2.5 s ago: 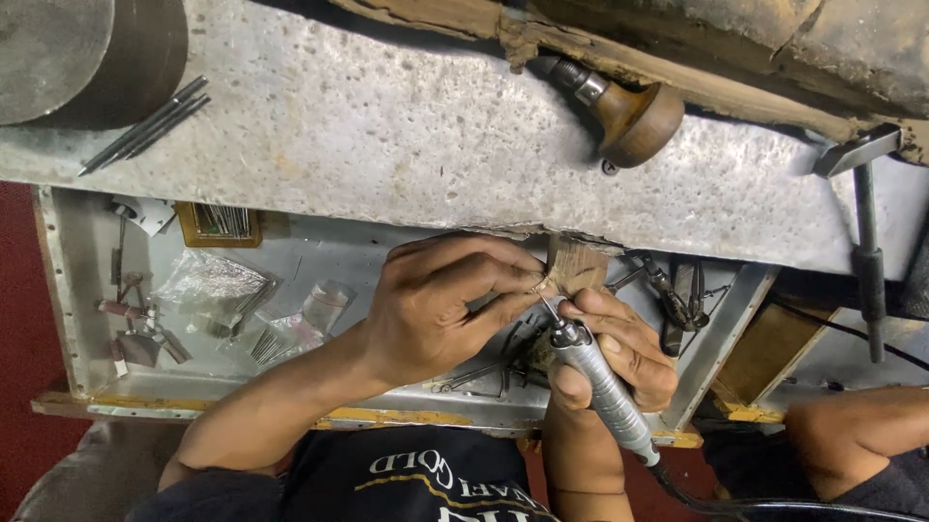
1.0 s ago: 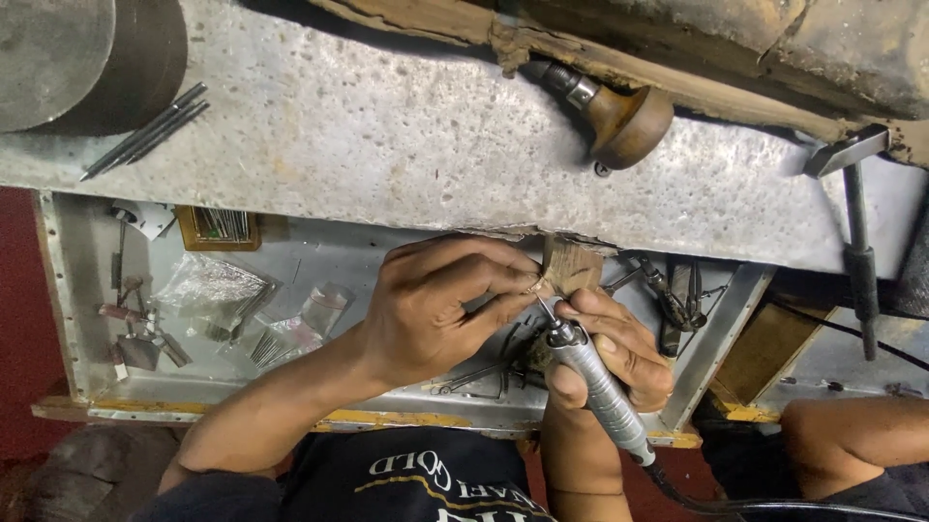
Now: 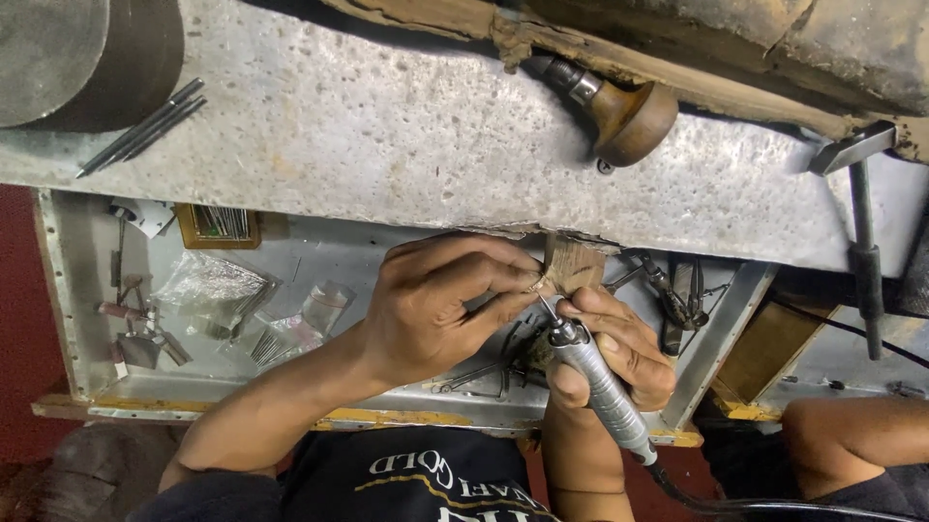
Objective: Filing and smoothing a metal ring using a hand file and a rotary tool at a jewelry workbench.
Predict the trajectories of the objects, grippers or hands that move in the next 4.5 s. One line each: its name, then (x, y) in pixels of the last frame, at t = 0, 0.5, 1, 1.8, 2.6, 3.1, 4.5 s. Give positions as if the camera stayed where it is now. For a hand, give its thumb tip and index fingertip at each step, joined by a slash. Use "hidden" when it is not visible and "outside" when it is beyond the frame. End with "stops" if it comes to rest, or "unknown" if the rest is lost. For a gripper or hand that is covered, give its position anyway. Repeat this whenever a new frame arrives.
silver rotary tool handpiece: (602, 390) (615, 389) (666, 353) (667, 254) (671, 252) (596, 311) (597, 334)
dark-handled metal clamp tool: (668, 296) (668, 296) (668, 296) (668, 296) (668, 296) (668, 296) (733, 312)
left hand: (537, 287)/(530, 288) (541, 288)/(532, 284) (539, 290)/(537, 300) (546, 315)/(553, 291) (549, 311)/(548, 287) (549, 303)/(541, 287) (542, 307)/(545, 288)
right hand: (555, 387)/(597, 347) (576, 392)/(609, 345) (667, 347)/(648, 327) (670, 273)/(653, 264) (653, 269)/(680, 267) (585, 319)/(613, 299) (728, 318)/(745, 297)

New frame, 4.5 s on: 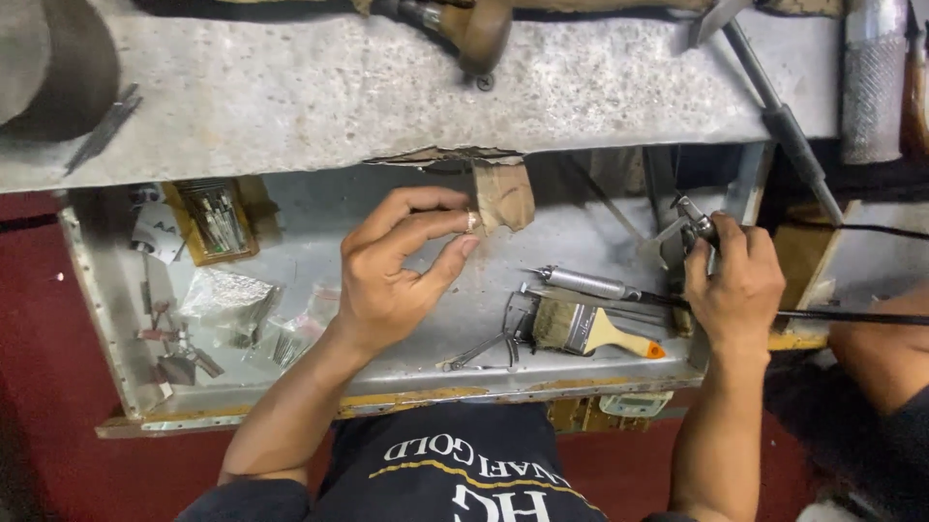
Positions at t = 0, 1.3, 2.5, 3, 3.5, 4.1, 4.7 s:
dark-handled metal clamp tool: (707, 231) (695, 246) stops
right hand: (707, 240)/(718, 214) (615, 325)/(619, 322) (529, 317)/(536, 305) (525, 319)/(531, 307) (527, 313)/(531, 305) (527, 307)/(530, 302) (529, 304)/(530, 295)

